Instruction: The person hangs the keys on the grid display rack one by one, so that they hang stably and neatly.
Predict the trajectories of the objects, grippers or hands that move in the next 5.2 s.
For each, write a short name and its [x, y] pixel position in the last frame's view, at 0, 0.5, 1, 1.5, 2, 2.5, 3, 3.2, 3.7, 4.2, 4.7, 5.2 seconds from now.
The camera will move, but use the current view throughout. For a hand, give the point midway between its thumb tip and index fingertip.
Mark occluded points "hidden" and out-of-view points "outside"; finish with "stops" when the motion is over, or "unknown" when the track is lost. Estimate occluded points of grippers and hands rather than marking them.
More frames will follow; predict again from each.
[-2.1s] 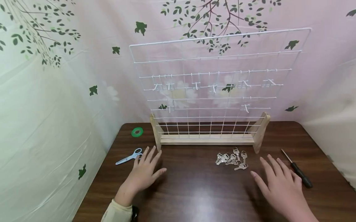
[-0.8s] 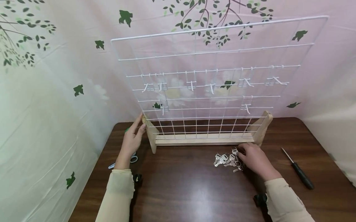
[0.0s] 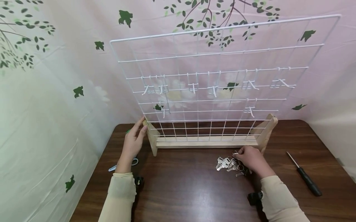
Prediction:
silver key on ring: [236, 155] [233, 153] [207, 144] [163, 126] [147, 110] [141, 105] [140, 105] [144, 102] stops
right hand: [241, 159] [236, 155] [207, 144] [160, 120] [144, 104] [139, 100] [141, 105] [146, 108] [203, 127] [230, 152] [225, 164] [225, 167]

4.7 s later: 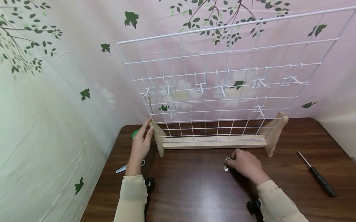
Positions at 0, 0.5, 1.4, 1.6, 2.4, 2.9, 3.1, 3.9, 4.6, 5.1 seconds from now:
silver key on ring: [227, 163] [225, 166] [222, 166] [213, 155] [174, 137] [170, 129] [169, 130] [172, 119] stops
right hand: [233, 164] [233, 168] [225, 162] [215, 156] [178, 134] [171, 125] [171, 125] [197, 120] [243, 136] [259, 153]

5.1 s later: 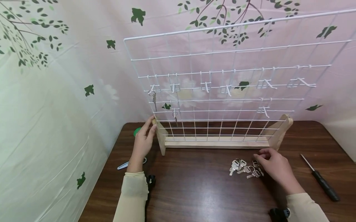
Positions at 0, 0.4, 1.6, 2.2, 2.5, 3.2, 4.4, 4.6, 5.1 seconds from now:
silver key on ring: [258, 167] [258, 167] [240, 157] [187, 124] [170, 109] [180, 101] stops
silver key on ring: [254, 175] [254, 175] [254, 175] [254, 175] [254, 175] [254, 175] [254, 175] [248, 175] [246, 178]
right hand: [261, 155] [261, 163] [242, 152] [188, 117] [170, 101] [179, 97] [254, 161] [256, 175] [255, 178]

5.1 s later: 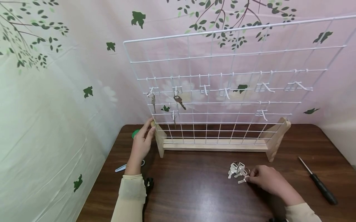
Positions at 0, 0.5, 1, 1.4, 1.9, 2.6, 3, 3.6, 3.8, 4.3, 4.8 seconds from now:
silver key on ring: [244, 180] [243, 180] [240, 176] [239, 169] [240, 164] [231, 156] [215, 142] [205, 109] [203, 106] [203, 104] [197, 103]
right hand: [253, 181] [255, 183] [252, 177] [250, 169] [248, 162] [237, 153] [224, 138] [214, 99] [212, 95] [211, 95] [205, 96]

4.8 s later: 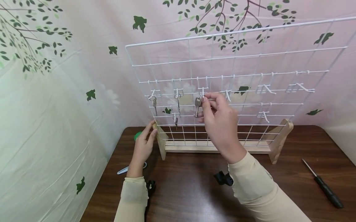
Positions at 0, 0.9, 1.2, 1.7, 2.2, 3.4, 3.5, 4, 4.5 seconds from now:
right hand: [206, 98] [204, 103] [215, 117] [238, 141] [246, 165] [246, 171] stops

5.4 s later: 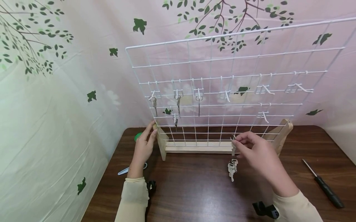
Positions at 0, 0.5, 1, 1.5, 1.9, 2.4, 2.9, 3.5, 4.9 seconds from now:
silver key on ring: [234, 147] [226, 132] [227, 118] [226, 113] [227, 110] stops
right hand: [238, 142] [232, 128] [234, 112] [232, 108] [232, 104] [239, 118] [239, 159] [239, 175] [234, 171]

